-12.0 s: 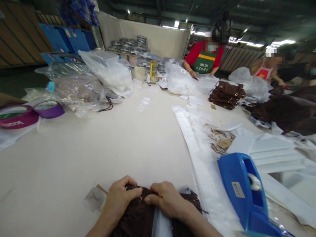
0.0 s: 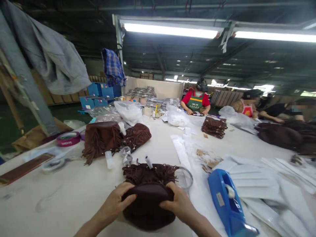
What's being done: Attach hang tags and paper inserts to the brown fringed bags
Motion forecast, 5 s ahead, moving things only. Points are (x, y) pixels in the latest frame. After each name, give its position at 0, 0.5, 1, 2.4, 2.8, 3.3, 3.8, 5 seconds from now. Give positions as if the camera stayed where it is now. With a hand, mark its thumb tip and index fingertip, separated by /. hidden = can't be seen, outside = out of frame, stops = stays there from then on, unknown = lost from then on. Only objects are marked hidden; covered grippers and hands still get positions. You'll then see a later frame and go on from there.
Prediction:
brown fringed bag with wrapped strap: (149, 196) (148, 193) (149, 182) (147, 194) (146, 192) (145, 189) (146, 191) (143, 187)
left hand: (135, 191)/(137, 189) (143, 211)/(146, 200) (147, 187)/(147, 193) unknown
right hand: (163, 206)/(164, 193) (145, 229)/(146, 196) (157, 190)/(155, 193) (192, 213)/(183, 209) (169, 210)/(171, 197) (161, 202)/(162, 198) (171, 198)/(168, 189) (166, 192)/(172, 197)

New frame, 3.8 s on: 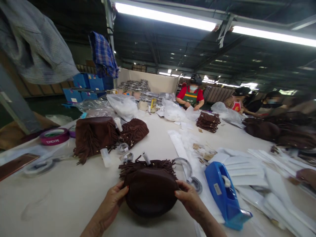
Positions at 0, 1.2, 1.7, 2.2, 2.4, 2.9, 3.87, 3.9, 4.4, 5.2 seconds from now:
brown fringed bag with wrapped strap: (149, 188) (145, 184) (146, 183) (146, 185) (143, 194) (143, 192) (142, 193) (142, 194) (143, 189) (141, 189)
left hand: (130, 186)/(133, 179) (133, 188)/(126, 181) (129, 183)/(128, 179) (129, 191)/(127, 186) (124, 198)/(123, 194) (130, 193)/(127, 180) (143, 186)/(144, 192) (143, 187)/(144, 194) (142, 201)/(144, 204) (146, 213)/(149, 210)
right hand: (175, 193)/(171, 184) (169, 186)/(174, 191) (170, 189)/(172, 190) (170, 193)/(173, 191) (169, 195)/(174, 197) (168, 199)/(172, 201) (165, 203)/(168, 198) (166, 203)/(168, 199) (170, 200)/(170, 192) (151, 204)/(146, 191)

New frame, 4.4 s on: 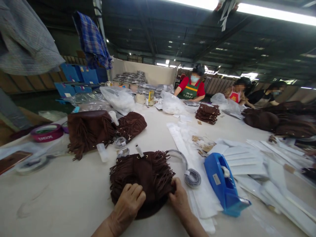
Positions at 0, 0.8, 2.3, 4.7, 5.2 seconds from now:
left hand: (141, 195)/(144, 197) (146, 206)/(149, 202) (107, 207)/(110, 202) unknown
right hand: (169, 192)/(170, 185) (151, 198)/(145, 185) (152, 195)/(154, 179) (150, 175)/(147, 164) (169, 165)/(166, 158)

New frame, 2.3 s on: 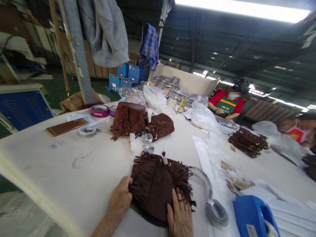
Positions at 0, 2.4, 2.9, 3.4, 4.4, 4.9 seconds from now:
right hand: (168, 205)/(176, 190) (172, 184)/(172, 171) (194, 182)/(191, 174) (206, 182)/(199, 180) (190, 215)/(188, 199) (163, 209)/(166, 197)

